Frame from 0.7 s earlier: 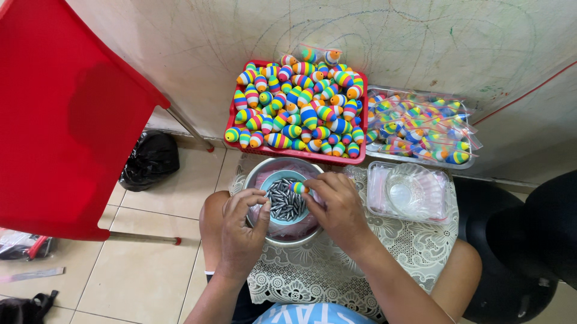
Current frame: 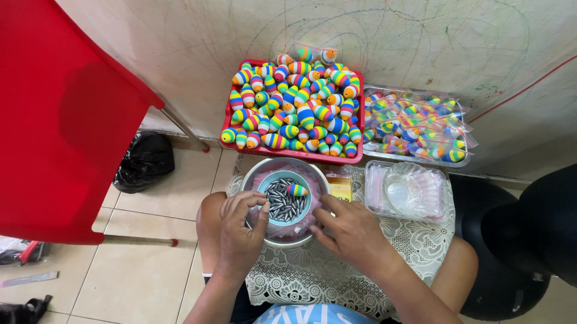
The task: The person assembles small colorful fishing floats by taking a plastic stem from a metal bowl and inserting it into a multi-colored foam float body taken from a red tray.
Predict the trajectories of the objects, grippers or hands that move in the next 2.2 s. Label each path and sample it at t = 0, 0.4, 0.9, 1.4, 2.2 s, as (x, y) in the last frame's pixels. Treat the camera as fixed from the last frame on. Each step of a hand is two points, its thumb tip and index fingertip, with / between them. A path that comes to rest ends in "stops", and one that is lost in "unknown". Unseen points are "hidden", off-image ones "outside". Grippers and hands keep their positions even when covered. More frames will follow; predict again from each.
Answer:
left hand: (267, 207)/(266, 205) (267, 207)/(266, 205) (268, 208)/(266, 205) (267, 208)/(266, 205) (310, 219)/(311, 221)
right hand: (311, 226)/(318, 217) (308, 222)/(314, 218) (315, 217)/(310, 205) (325, 212)/(321, 197) (329, 220)/(325, 205)

